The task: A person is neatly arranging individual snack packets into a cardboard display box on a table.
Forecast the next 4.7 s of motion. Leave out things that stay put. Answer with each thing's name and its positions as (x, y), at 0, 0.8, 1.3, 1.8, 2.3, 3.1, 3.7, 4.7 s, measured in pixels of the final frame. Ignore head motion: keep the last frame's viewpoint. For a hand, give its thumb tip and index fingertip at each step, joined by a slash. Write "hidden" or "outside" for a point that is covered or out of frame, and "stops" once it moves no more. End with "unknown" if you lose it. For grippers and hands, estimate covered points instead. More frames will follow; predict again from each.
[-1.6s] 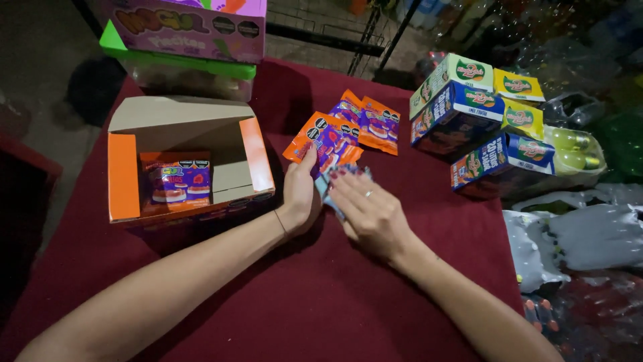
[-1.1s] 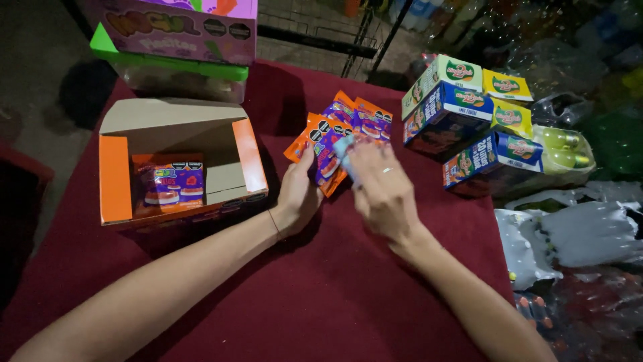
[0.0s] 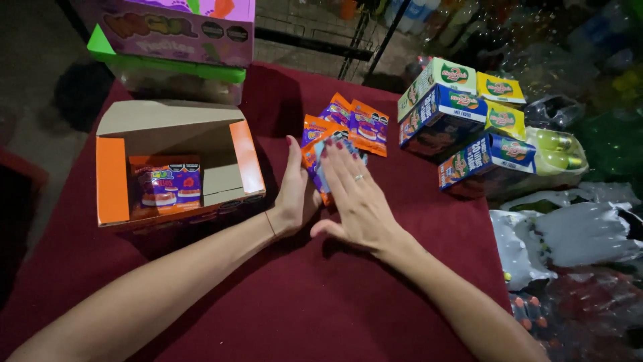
blue patterned cloth: (334, 158) (342, 151) (380, 171) hidden hidden (370, 174) stops
orange and purple snack packet: (323, 159) (341, 179) (343, 173) (360, 167) (234, 139) (223, 181) (217, 187) (231, 173)
orange cardboard display box: (179, 173) (179, 173) (179, 173) (179, 173) (179, 173) (179, 173) (204, 177) (199, 172)
left hand: (291, 136)/(339, 141) (323, 140)/(353, 154) (334, 152)/(342, 155) (333, 152)/(345, 145) (336, 178)/(331, 190) (345, 152)/(355, 149) (347, 150)/(358, 142) (329, 156)/(332, 142)
right hand: (308, 241)/(321, 156) (325, 199)/(343, 138) (371, 149)/(371, 133) (368, 161)/(373, 156) (237, 138)/(223, 110) (228, 204)/(222, 175) (215, 218)/(210, 179) (363, 135)/(358, 128)

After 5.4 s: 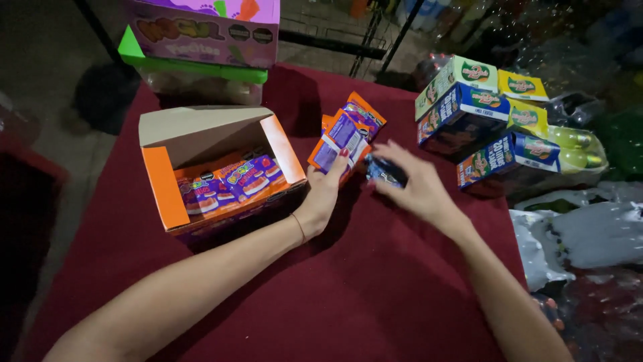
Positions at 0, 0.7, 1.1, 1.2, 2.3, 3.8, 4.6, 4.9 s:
blue patterned cloth: (385, 171) (348, 187) (371, 159) (384, 153) (346, 179) (393, 168) (365, 160) (380, 150)
orange and purple snack packet: (340, 146) (350, 155) (340, 158) (349, 161) (369, 166) (354, 157) (338, 151) (345, 155)
left hand: (350, 149)/(337, 152) (340, 142)/(338, 161) (333, 142)/(334, 157) (336, 148)/(336, 161) (320, 126)/(369, 146) (346, 149)/(364, 153) (330, 141)/(344, 151) (335, 149)/(347, 151)
right hand: (374, 184)/(372, 152) (358, 210)/(337, 198) (382, 180)/(363, 163) (398, 169)/(384, 150) (331, 246)/(329, 172) (384, 156)/(386, 154) (372, 186)/(352, 167) (401, 174)/(380, 145)

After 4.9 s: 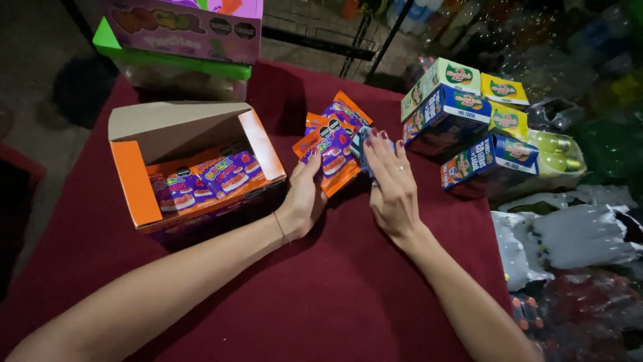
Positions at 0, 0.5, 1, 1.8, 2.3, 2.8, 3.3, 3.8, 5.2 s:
blue patterned cloth: (363, 149) (337, 160) (333, 179) (371, 155) (361, 169) (346, 190) (346, 190) (346, 190) (352, 122)
orange and purple snack packet: (330, 154) (327, 153) (350, 166) (346, 168) (362, 178) (383, 157) (232, 166) (197, 182) (194, 180)
left hand: (319, 147)/(332, 150) (308, 136)/(340, 142) (305, 128)/(339, 143) (343, 156)/(344, 154) (354, 169)/(359, 164) (341, 152)/(358, 147) (355, 173)/(357, 168) (354, 184)/(360, 175) (341, 162)/(344, 154)
right hand: (385, 174)/(364, 144) (319, 218)/(331, 156) (316, 250)/(314, 176) (429, 142)/(390, 136) (364, 175)/(390, 129) (406, 144)/(411, 127) (224, 146)/(229, 141) (206, 175)/(192, 144) (347, 146)/(344, 130)

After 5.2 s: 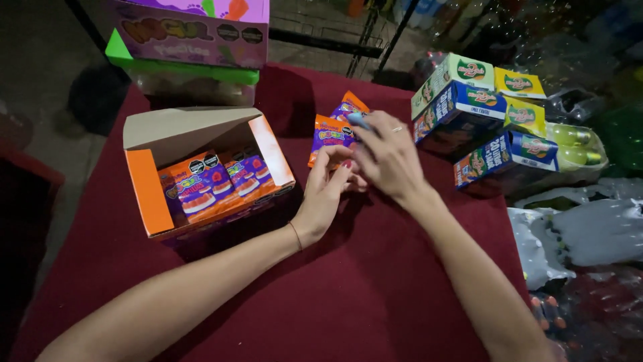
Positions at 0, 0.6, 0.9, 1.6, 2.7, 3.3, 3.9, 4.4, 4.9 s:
blue patterned cloth: (359, 122) (370, 113) (376, 120) (390, 138) (352, 165) (351, 161) (390, 134) (358, 145) (353, 158)
orange and purple snack packet: (331, 139) (361, 113) (357, 119) (346, 143) (327, 146) (325, 144) (335, 153) (332, 156) (336, 147)
left hand: (348, 162)/(351, 154) (355, 162)/(365, 171) (348, 150)/(355, 149) (341, 152)/(345, 147) (327, 142)/(331, 155) (319, 136)/(326, 153) (324, 140)/(331, 151) (320, 137)/(338, 147) (304, 138)/(351, 145)
right hand: (354, 146)/(351, 130) (379, 129)/(367, 124) (379, 123)/(363, 147) (382, 151)/(383, 138) (348, 198)/(327, 188) (348, 193)/(330, 185) (386, 163)/(369, 148) (335, 193)/(345, 150) (320, 236)/(322, 174)

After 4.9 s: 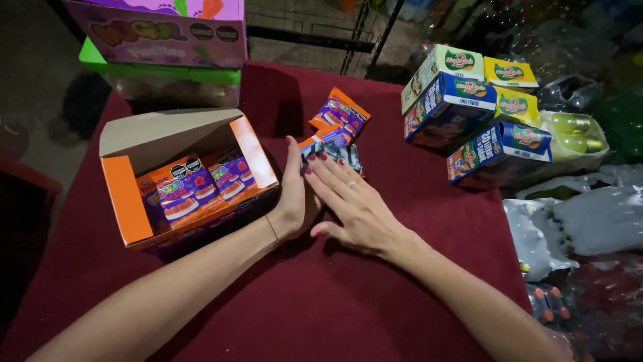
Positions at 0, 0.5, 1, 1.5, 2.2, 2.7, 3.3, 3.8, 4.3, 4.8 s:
blue patterned cloth: (335, 158) (349, 148) (352, 144) (368, 180) (337, 164) (324, 182) (355, 164) (322, 176) (326, 158) (338, 148)
orange and purple snack packet: (320, 147) (323, 169) (331, 172) (344, 141) (322, 148) (321, 148) (321, 152) (325, 145) (327, 150) (337, 173)
left hand: (288, 138)/(338, 144) (297, 132)/(346, 137) (301, 153)/(323, 147) (346, 161)/(311, 129) (320, 150)/(325, 161) (304, 138)/(307, 155) (308, 145)/(316, 152) (308, 139)/(325, 149) (304, 139)/(332, 137) (307, 135)/(354, 138)
right hand: (307, 239)/(307, 175) (316, 224)/(322, 155) (308, 213)/(331, 141) (360, 159)/(357, 133) (350, 178)/(334, 168) (339, 200)/(328, 203) (360, 179)/(356, 175) (334, 197)/(311, 180) (333, 188)/(322, 159) (333, 199)/(337, 137)

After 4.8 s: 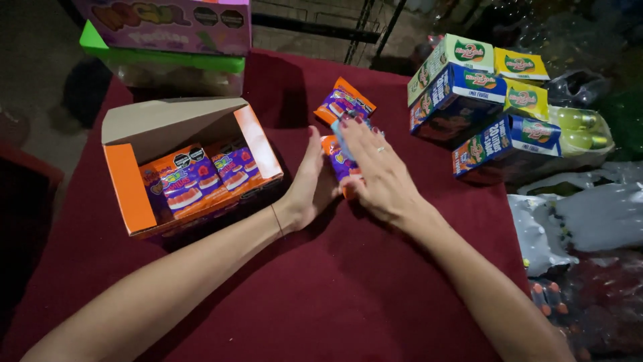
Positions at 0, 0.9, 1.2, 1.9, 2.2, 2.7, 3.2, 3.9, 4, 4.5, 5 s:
blue patterned cloth: (345, 139) (329, 154) (322, 161) (322, 161) (322, 161) (322, 161) (322, 161) hidden hidden hidden (378, 166)
orange and purple snack packet: (342, 164) (362, 154) (368, 103) (223, 153) (222, 164) (228, 167) stops
orange and purple snack packet: (346, 105) (346, 105) (346, 105) (346, 105) (346, 105) (331, 112) (359, 92) (343, 149) (358, 150) (360, 158) (341, 154)
left hand: (313, 125)/(360, 129) (336, 140)/(348, 131) (330, 141)/(347, 137) (342, 136)/(345, 129) (342, 139)/(347, 133) (333, 142)/(357, 165) (333, 142)/(357, 160) (299, 129)/(349, 137) (299, 127)/(352, 138) (368, 164)/(359, 150) (362, 153)/(347, 150)
right hand: (338, 190)/(343, 128) (370, 150)/(393, 129) (376, 99)/(413, 93) (232, 153)/(225, 134) (226, 178)/(228, 175) (320, 124)/(331, 83) (358, 84)/(364, 49) (344, 171)/(343, 163) (368, 169)/(364, 160) (379, 143)/(375, 108) (375, 174)/(376, 129)

